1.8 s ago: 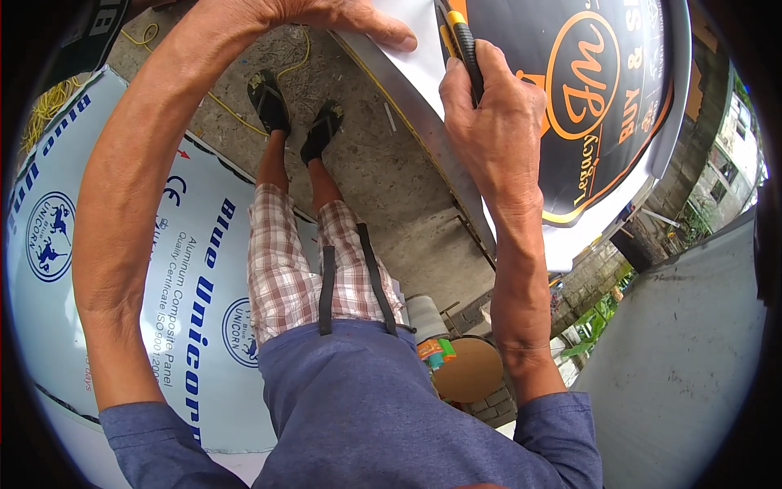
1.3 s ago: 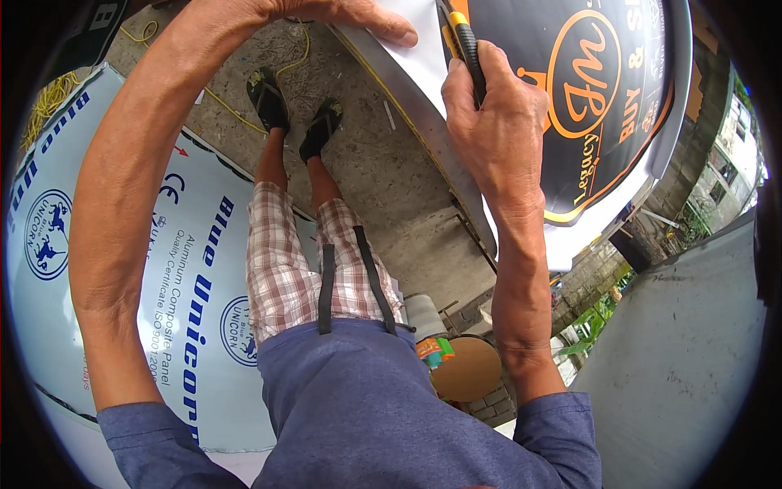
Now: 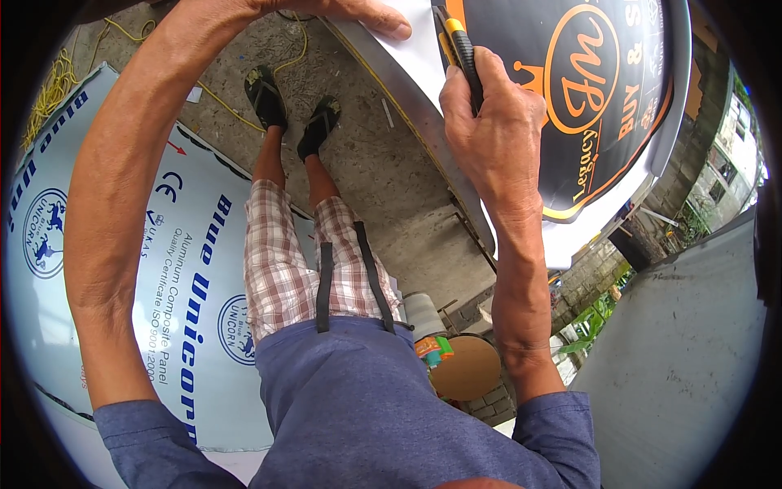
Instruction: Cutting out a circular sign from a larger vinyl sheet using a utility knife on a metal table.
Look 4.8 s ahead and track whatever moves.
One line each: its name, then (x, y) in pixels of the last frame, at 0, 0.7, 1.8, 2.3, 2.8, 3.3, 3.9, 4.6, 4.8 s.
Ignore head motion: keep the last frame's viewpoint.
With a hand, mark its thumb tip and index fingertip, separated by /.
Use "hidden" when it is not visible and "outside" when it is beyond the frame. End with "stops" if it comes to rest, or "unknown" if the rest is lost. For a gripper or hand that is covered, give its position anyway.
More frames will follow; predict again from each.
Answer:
yellow and black utility knife: (461, 43) (468, 50) (468, 41) (467, 40) (470, 42) (471, 44) (474, 46) stops

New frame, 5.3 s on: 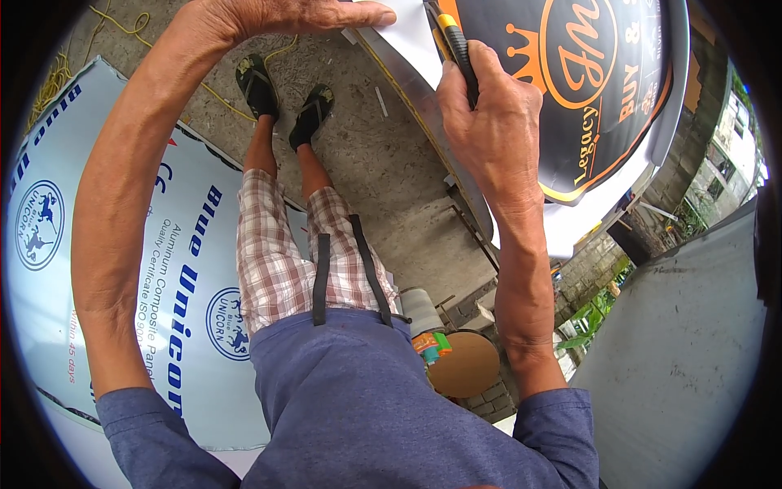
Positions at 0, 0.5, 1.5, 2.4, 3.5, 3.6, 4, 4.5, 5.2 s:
yellow and black utility knife: (455, 40) (465, 38) (427, 21) (429, 23) (432, 28) (433, 26) (427, 26) (423, 18) (413, 13)
left hand: (388, 18)/outside (392, 28)/outside (369, 27)/outside (371, 27)/outside (369, 18)/outside unknown
right hand: (455, 71)/(468, 80) (473, 65)/(481, 69) (424, 53)/(439, 60) (427, 54)/(442, 65) (432, 61)/(448, 70) (432, 59)/(449, 68) (425, 56)/(438, 61) (420, 47)/(433, 52) (406, 44)/(424, 47)

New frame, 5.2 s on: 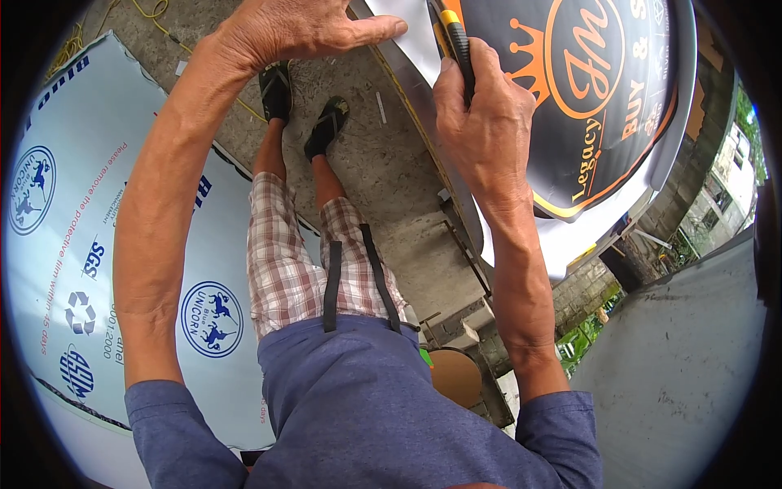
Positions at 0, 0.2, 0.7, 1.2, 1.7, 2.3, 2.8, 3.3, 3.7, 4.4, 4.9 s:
yellow and black utility knife: (456, 35) (452, 31) (456, 31) (457, 29) (455, 29) (458, 30) (452, 25) (450, 25) (450, 26) (450, 17) (436, 11)
right hand: (447, 64)/(462, 68) (446, 64)/(462, 70) (452, 62)/(466, 70) (452, 65)/(467, 70) (448, 62)/(463, 69) (447, 61)/(464, 70) (447, 57)/(463, 65) (445, 61)/(460, 63) (446, 56)/(458, 59) (444, 48)/(460, 57) (428, 48)/(444, 48)

